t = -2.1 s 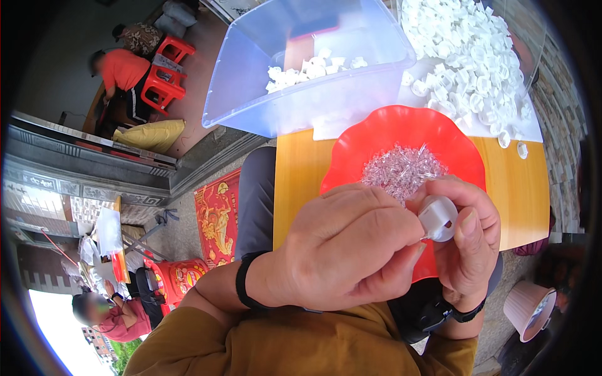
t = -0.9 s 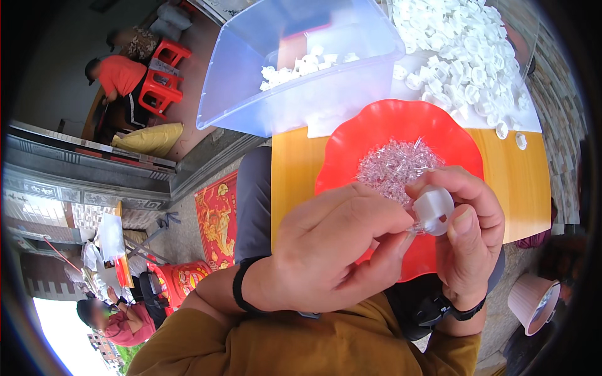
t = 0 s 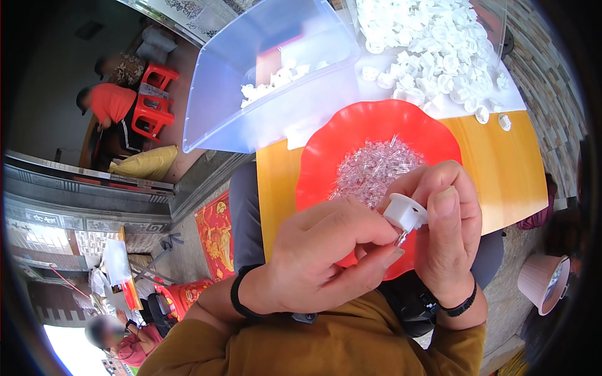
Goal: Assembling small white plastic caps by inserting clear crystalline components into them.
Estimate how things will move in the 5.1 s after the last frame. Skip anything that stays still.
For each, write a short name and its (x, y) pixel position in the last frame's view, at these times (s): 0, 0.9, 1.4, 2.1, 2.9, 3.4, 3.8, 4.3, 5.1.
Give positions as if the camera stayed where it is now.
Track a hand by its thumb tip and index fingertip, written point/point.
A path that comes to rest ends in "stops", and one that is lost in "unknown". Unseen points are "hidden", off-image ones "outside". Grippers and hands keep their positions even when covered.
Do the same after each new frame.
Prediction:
white plastic cap: (405, 212) (408, 223) (422, 228) (436, 241) (437, 241) (442, 231) (450, 230) (446, 229) (441, 233)
small clear crystalline component: (402, 238) (417, 242) (434, 240) (443, 249) hidden hidden hidden hidden hidden
left hand: (378, 252)/(384, 233) (391, 248)/(392, 216) (408, 245)/(406, 222) (419, 248)/(418, 242) (418, 252)/(423, 242) (423, 248)/(424, 233) (418, 257)/(426, 237) (417, 260)/(423, 241) (420, 258)/(421, 243)
right hand: (436, 193)/(419, 193) (436, 186)/(412, 209) (476, 171)/(428, 206) (485, 161)/(448, 222) (490, 165)/(450, 224) (492, 154)/(456, 212) (478, 155)/(456, 209) (474, 157)/(453, 207) (472, 155)/(450, 216)

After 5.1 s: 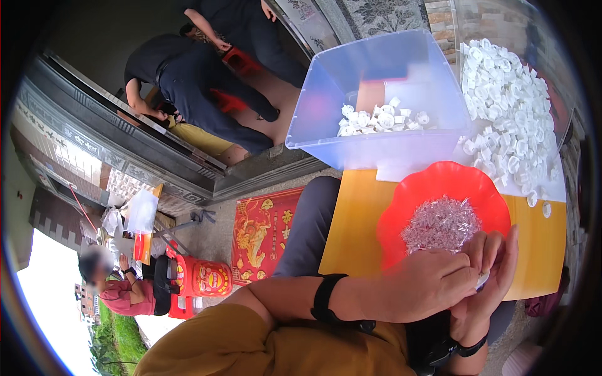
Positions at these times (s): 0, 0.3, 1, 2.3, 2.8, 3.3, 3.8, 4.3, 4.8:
white plastic cap: (482, 279) (472, 274) (481, 278) (478, 271) (470, 268) (460, 264) (452, 270) (447, 279) (439, 246)
small clear crystalline component: hidden (476, 283) hidden hidden hidden (466, 274) (457, 282) (450, 288) hidden
left hand: (461, 295)/(467, 283) (456, 286)/(463, 274) (460, 295)/(470, 280) (455, 292)/(466, 276) (456, 297)/(463, 283) (444, 273)/(448, 260) (434, 281)/(436, 267) (425, 286)/(433, 269) (409, 259)/(426, 251)
right hand: (518, 226)/(491, 267) (516, 220)/(486, 261) (517, 229)/(488, 267) (507, 211)/(489, 260) (500, 216)/(487, 262) (503, 218)/(470, 250) (469, 294)/(465, 248) (439, 309)/(457, 263) (455, 300)/(471, 252)

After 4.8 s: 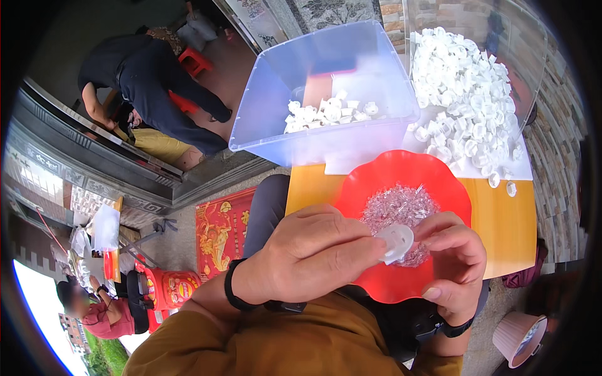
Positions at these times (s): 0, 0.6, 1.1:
left hand: (365, 257)/(381, 249) (326, 121)/(322, 121) (383, 262)/(378, 257)
right hand: (419, 295)/(431, 247) (403, 248)/(414, 234) (398, 261)/(404, 238)

